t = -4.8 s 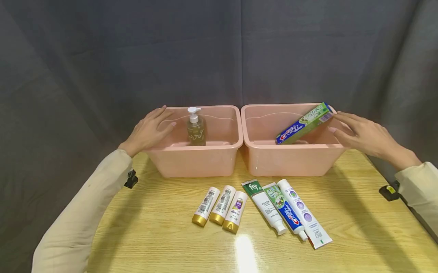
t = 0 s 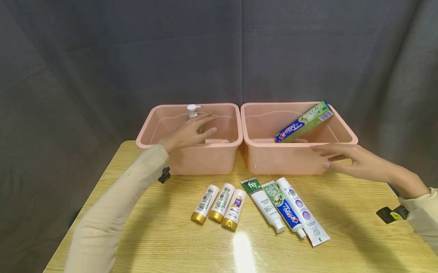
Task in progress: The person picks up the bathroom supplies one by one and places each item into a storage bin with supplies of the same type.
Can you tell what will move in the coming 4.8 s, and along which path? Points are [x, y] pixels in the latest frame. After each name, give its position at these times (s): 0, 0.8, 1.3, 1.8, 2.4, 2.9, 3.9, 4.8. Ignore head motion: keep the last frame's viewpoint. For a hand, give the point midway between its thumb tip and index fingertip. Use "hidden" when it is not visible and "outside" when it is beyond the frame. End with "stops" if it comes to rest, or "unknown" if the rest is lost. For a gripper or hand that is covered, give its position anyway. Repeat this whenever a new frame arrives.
right hand: [313, 156] [308, 164] [305, 168] [304, 169] [300, 173] [300, 174] [299, 180] [296, 187]

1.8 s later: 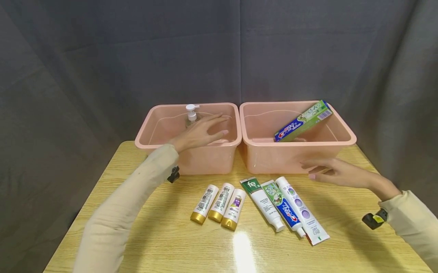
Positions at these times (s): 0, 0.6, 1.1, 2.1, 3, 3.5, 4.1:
left hand: [229, 126] [232, 127] [235, 127] [240, 130] [246, 132] stops
right hand: [303, 168] [299, 172] [299, 174] [298, 179] [296, 186] [294, 189] [293, 190]

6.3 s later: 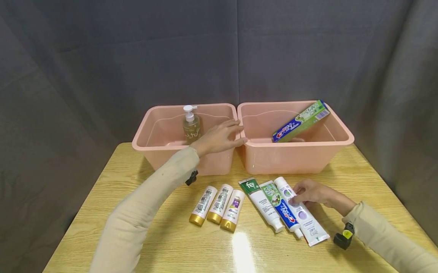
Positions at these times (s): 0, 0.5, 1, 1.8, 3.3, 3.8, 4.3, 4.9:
white toothpaste tube with purple circles: [301, 212] [301, 212] [301, 210] [304, 203] [305, 191] [305, 188] [306, 182] [306, 173]
right hand: [287, 198] [288, 196] [286, 193] [289, 187] [290, 179] [290, 176] [291, 172] [291, 161]

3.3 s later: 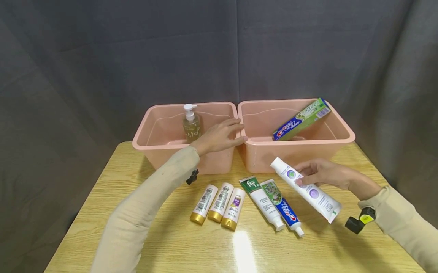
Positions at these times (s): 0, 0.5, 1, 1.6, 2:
white toothpaste tube with purple circles: [306, 190] [306, 186] [306, 180] [307, 172] [306, 164]
right hand: [290, 178] [291, 175] [292, 170] [292, 160] [292, 151]

